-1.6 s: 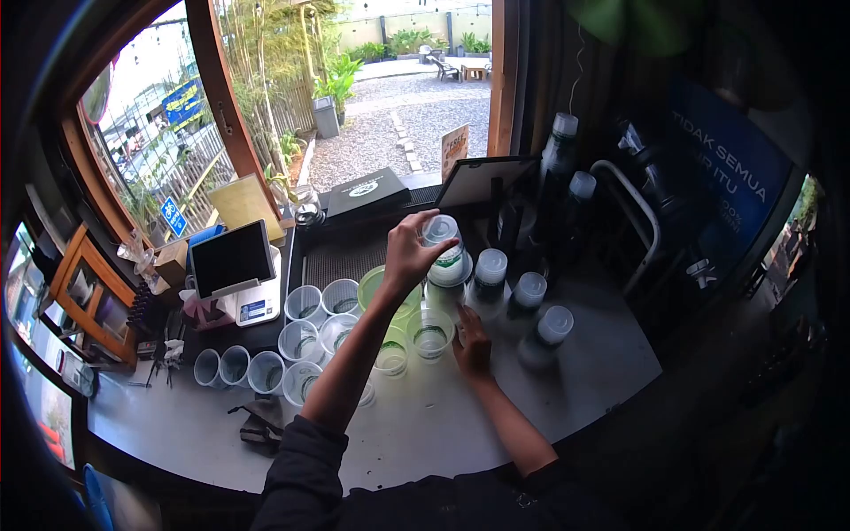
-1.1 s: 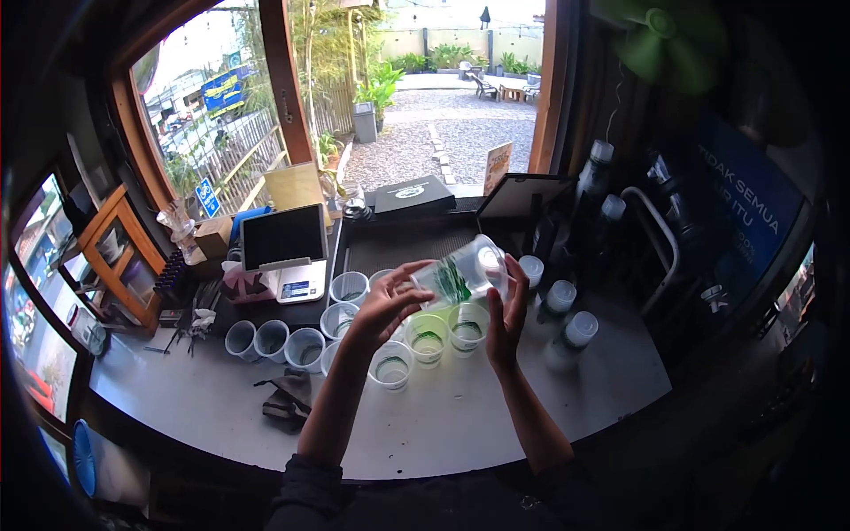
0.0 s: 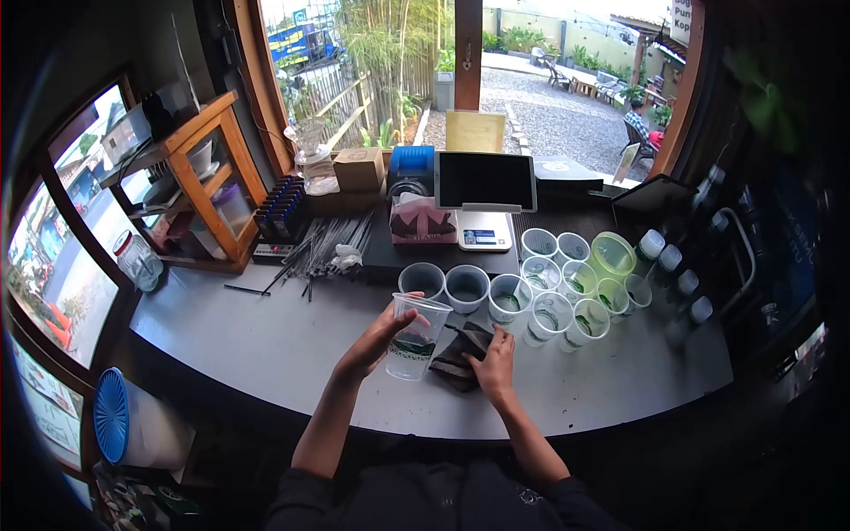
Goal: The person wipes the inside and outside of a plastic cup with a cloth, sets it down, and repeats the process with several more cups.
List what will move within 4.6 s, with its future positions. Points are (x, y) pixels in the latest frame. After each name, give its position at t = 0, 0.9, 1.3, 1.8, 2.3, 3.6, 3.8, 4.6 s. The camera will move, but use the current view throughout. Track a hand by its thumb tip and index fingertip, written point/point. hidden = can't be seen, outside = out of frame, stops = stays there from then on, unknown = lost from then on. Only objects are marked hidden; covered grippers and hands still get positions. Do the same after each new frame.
clear plastic cup with green logo: (416, 337) (408, 357) (407, 378) (402, 389) (386, 356) (431, 369) (437, 351) (443, 379)
dark gray cloth: (461, 358) (450, 339) (438, 353) (445, 369) (421, 345) (482, 349) (461, 353) (483, 376)
left hand: (412, 312)/(421, 295) (409, 341)/(419, 308) (428, 363)/(428, 315) (382, 343)/(434, 332) (377, 344)/(398, 302) (430, 388)/(454, 355) (461, 393)/(440, 325) (439, 414)/(472, 363)
right hand: (469, 355)/(495, 326) (450, 399)/(451, 362) (424, 385)/(432, 355) (457, 359)/(447, 349) (396, 381)/(413, 334) (454, 334)/(483, 304) (441, 335)/(470, 310) (455, 370)/(484, 338)

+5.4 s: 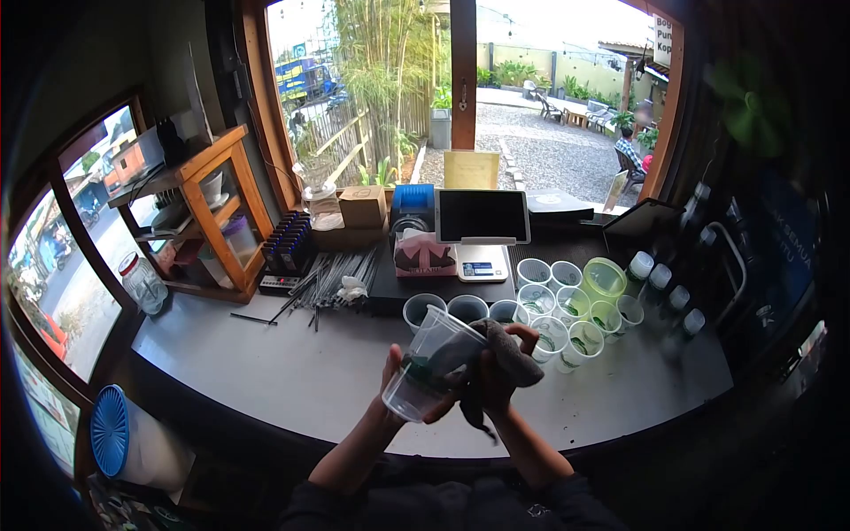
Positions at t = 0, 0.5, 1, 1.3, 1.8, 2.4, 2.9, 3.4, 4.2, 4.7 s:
clear plastic cup with green logo: (430, 364) (456, 358) (413, 328) (435, 330) (438, 336) (414, 327) (425, 338) (430, 327) (380, 323) (385, 314)
dark gray cloth: (497, 360) (487, 360) (469, 369) (480, 366) (487, 328) (442, 309) (461, 318) (469, 345) (419, 385) (425, 378)
left hand: (383, 345)/(465, 356) (483, 390)/(456, 340) (388, 324)/(394, 292) (437, 346)/(420, 324) (437, 356)/(449, 347) (376, 325)/(434, 308) (380, 342)/(430, 323) (380, 334)/(424, 316) (392, 338)/(385, 336) (407, 325)/(398, 302)
right hand: (476, 346)/(488, 334) (473, 346)/(485, 332) (461, 373)/(458, 345) (432, 367)/(479, 335) (465, 324)/(480, 298) (419, 346)/(420, 316) (453, 316)/(465, 281) (440, 350)/(452, 318) (417, 362)/(431, 360) (434, 360)/(445, 344)

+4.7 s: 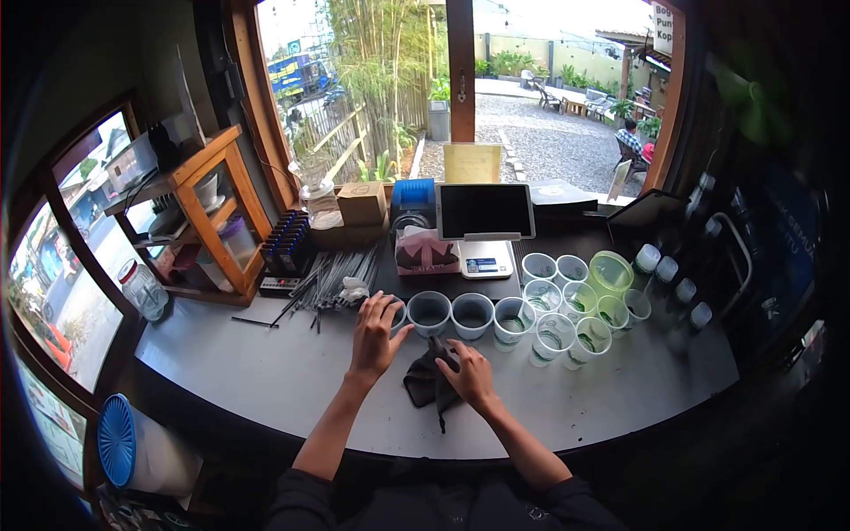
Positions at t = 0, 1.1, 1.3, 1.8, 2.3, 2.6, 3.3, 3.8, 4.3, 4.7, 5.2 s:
clear plastic cup with green logo: hidden (668, 262) (658, 262) (658, 260) (667, 236) (667, 261) (450, 341) (371, 373) (409, 387) (462, 398) (464, 386)
dark gray cloth: (430, 380) (448, 382) (448, 382) (448, 382) (448, 382) (448, 382) (448, 382) (436, 367) (424, 353) (479, 377) (505, 358)
left hand: (410, 327)/(401, 304) (667, 277)/(666, 261) (661, 262)/(657, 245) (665, 257)/(657, 238) (667, 226)/(649, 212) (650, 265)/(635, 252) (457, 334)/(437, 293) (369, 361)/(367, 332) (381, 344)/(407, 328) (451, 354)/(467, 337) (434, 339)/(474, 331)
right hand: (439, 361)/(451, 344) (647, 317)/(655, 307) (638, 309)/(650, 293) (634, 299)/(648, 286) (643, 299)/(652, 292) (685, 274)/(683, 262) (486, 343)/(494, 338) (452, 350)/(448, 343) (459, 381)/(440, 354) (469, 377)/(484, 369) (532, 334)/(506, 337)

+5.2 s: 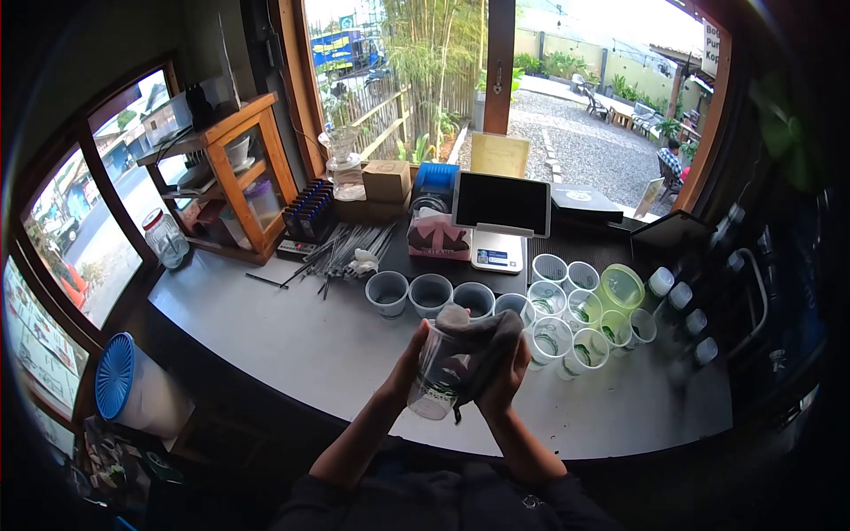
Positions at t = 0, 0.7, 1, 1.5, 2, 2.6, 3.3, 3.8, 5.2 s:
clear plastic cup with green logo: (441, 370) (403, 313) (411, 321) (434, 315) (431, 336) (449, 312) (451, 334) (427, 321) (415, 330)
dark gray cloth: (483, 350) (431, 295) (446, 303) (471, 316) (476, 337) (493, 327) (488, 337) (441, 338) (432, 337)
left hand: (420, 319)/(464, 319) (407, 340)/(408, 300) (388, 340)/(423, 317) (444, 354)/(432, 292) (409, 310)/(462, 340) (460, 353)/(447, 288) (418, 312)/(447, 303) (444, 342)/(412, 289) (431, 350)/(413, 295)
right hand: (514, 331)/(488, 329) (422, 284)/(430, 276) (443, 323)/(445, 285) (462, 314)/(467, 297) (470, 337)/(475, 317) (484, 327)/(491, 310) (497, 307)/(497, 315) (436, 315)/(448, 318) (419, 282)/(432, 295)

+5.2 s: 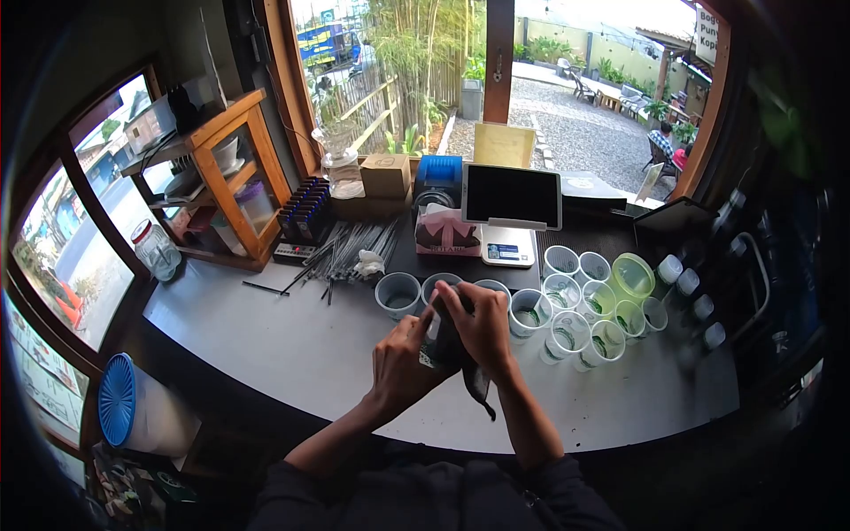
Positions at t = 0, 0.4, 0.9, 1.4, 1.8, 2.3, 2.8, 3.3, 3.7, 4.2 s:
clear plastic cup with green logo: (440, 339) (415, 326) (445, 319) (465, 325) (479, 313) (474, 351) (440, 323) (444, 326) (425, 306) (436, 344)
dark gray cloth: (460, 345) (436, 291) (486, 357) (557, 309) (472, 328) (530, 314) (475, 311) (445, 272) (466, 340) (493, 303)
left hand: (458, 358)/(435, 302) (374, 298)/(416, 285) (423, 311)/(420, 329) (449, 342)/(465, 326) (398, 333)/(472, 320) (474, 361)/(485, 325) (405, 328)/(447, 300) (405, 342)/(434, 311) (369, 309)/(413, 277) (440, 375)/(452, 343)
right hand: (442, 288)/(455, 301) (426, 388)/(420, 328) (458, 355)/(471, 300) (554, 311)/(574, 295) (459, 387)/(456, 360) (507, 310)/(517, 291) (454, 355)/(468, 316) (500, 293)/(458, 278) (459, 335)/(456, 314) (474, 313)/(482, 281)

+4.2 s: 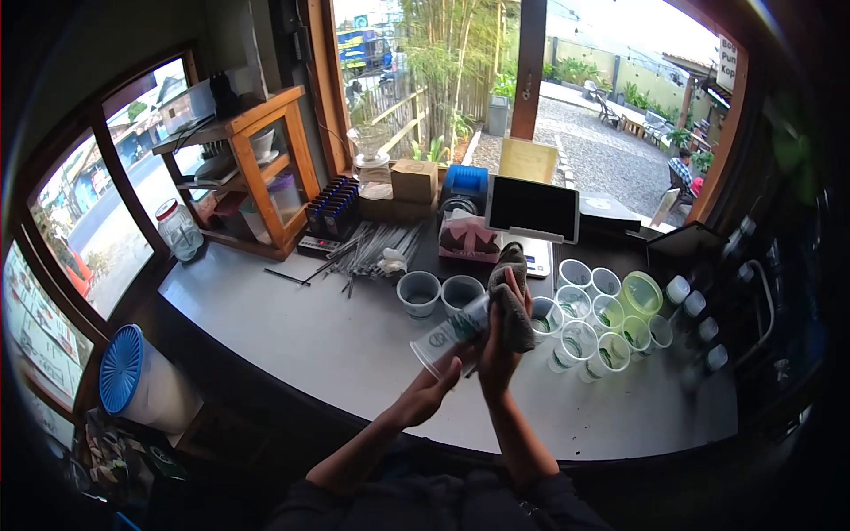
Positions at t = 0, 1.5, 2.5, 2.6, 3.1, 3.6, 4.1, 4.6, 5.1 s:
clear plastic cup with green logo: (454, 336) (387, 281) stops
clear plastic cup with green logo: hidden hidden (695, 295) (695, 295) (683, 293) (689, 287) (705, 266) (691, 319) (484, 309)
dark gray cloth: (511, 299) (404, 343) (416, 349) stops
left hand: (457, 361)/(469, 335) (381, 296)/(386, 271) (680, 331)/(676, 323) (688, 319)/(683, 310) (689, 296)/(684, 274) (699, 286)/(690, 265) (699, 257)/(683, 243) (674, 358)/(674, 291) (474, 286)/(484, 264)
right hand: (494, 306)/(503, 276) (403, 327)/(418, 324) (682, 349)/(680, 345) (682, 353)/(681, 347) (657, 346)/(673, 323) (655, 346)/(675, 322) (654, 347)/(667, 325) (687, 326)/(698, 299) (535, 333)/(533, 320)

